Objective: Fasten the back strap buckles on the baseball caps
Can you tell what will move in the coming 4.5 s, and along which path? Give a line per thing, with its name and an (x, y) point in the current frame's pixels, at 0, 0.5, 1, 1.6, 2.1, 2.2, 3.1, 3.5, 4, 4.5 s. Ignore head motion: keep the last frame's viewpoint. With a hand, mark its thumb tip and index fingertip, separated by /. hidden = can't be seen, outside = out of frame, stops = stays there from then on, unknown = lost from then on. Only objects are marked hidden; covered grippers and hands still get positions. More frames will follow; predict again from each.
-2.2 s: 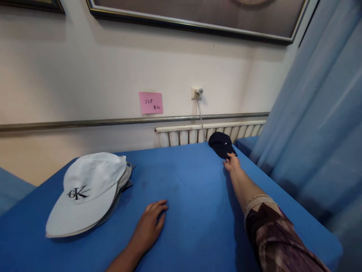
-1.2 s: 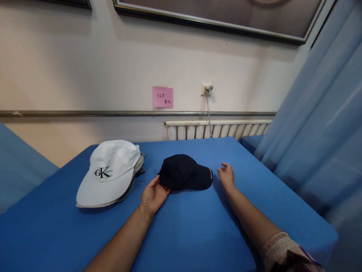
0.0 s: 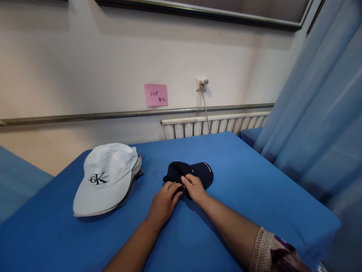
left hand: (181, 193)/(183, 188) (181, 193)/(180, 193) (177, 192)/(178, 187) (175, 193)/(177, 194) (179, 192)/(183, 191) (172, 185)/(174, 186) (174, 190)/(175, 191) (177, 194)/(180, 189) (174, 191)/(176, 191) (175, 191)/(179, 191)

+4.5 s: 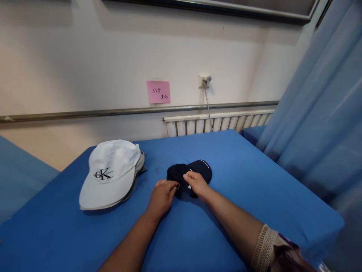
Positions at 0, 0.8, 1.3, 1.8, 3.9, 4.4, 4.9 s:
navy baseball cap: (188, 174) (188, 171) (183, 183) (183, 164) (104, 170) stops
left hand: (176, 187)/(181, 187) (174, 187)/(175, 182) (154, 177)/(149, 171) (156, 178)/(154, 172) (79, 214)/(72, 217) (175, 191)/(173, 195) (148, 143)/(155, 163)
right hand: (183, 174)/(187, 182) (182, 189)/(181, 186) (202, 164)/(202, 161) (204, 162)/(202, 161) (176, 193)/(177, 189) (192, 175)/(193, 178) (247, 130)/(226, 146)

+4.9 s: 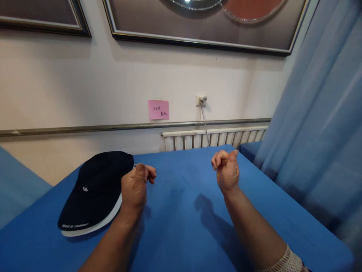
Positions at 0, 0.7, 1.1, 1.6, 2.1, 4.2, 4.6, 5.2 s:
navy baseball cap: (98, 187) (98, 187) (98, 187) (98, 187) (98, 187) (191, 216) (188, 210) (192, 216)
left hand: (142, 164)/(147, 182) (143, 156)/(152, 175) (146, 159)/(153, 176) (149, 159)/(155, 177) (158, 172)/(158, 188) (169, 187)/(173, 184) (166, 190)/(168, 185) (175, 201)/(179, 193)
right hand: (237, 152)/(218, 166) (213, 149)/(206, 165) (211, 150)/(205, 166) (209, 150)/(203, 167) (192, 166)/(193, 181) (198, 194)/(196, 194) unknown

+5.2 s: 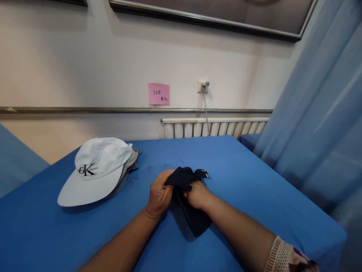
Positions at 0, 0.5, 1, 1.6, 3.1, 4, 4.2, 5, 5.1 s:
navy baseball cap: (187, 195) (184, 194) (187, 194) (185, 195) (182, 169) (183, 171) (182, 171) (175, 171) (174, 171)
left hand: (171, 178)/(175, 171) (163, 170)/(161, 165) (171, 176)/(173, 168) (168, 175)/(168, 171) (163, 171)/(164, 167) (177, 186)/(182, 174) (176, 186)/(180, 181) (178, 191)/(176, 190) (179, 190)/(178, 189)
right hand: (182, 191)/(177, 179) (187, 187)/(189, 172) (208, 169)/(203, 168) (197, 177)/(199, 168) (200, 172)/(202, 168) (200, 190)/(191, 193) (199, 196)/(194, 191) (190, 183)/(193, 187) (190, 180)/(192, 185)

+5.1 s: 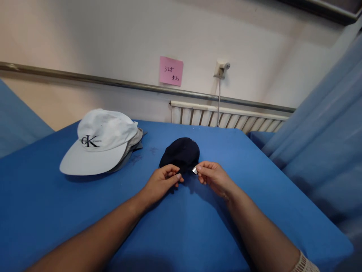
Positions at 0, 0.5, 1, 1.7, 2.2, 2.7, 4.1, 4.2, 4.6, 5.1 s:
left hand: (183, 175)/(181, 174) (185, 177)/(185, 185) (185, 177)/(182, 185) (185, 177)/(184, 185) (181, 177)/(182, 178) (182, 178)/(180, 177) (182, 182)/(185, 177) (182, 183)/(186, 178) (178, 178)/(182, 173) (179, 181)/(183, 171)
right hand: (196, 167)/(197, 173) (191, 169)/(195, 173) (189, 171)/(192, 175) (186, 175)/(188, 177) (188, 171)/(189, 172) (188, 170)/(187, 175) (187, 172)/(187, 177) (185, 175)/(185, 179) (186, 175)/(186, 177) (189, 172)/(189, 174)

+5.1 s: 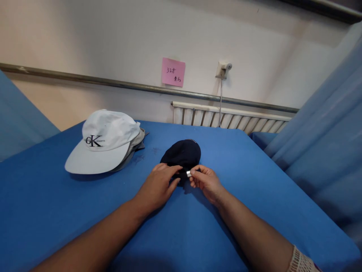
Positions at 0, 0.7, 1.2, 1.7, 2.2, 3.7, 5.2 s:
left hand: (180, 180)/(185, 170) (182, 181)/(186, 174) (179, 178)/(182, 172) (182, 179)/(183, 182) (179, 177)/(180, 175) (180, 177)/(179, 179) (186, 181)/(186, 174)

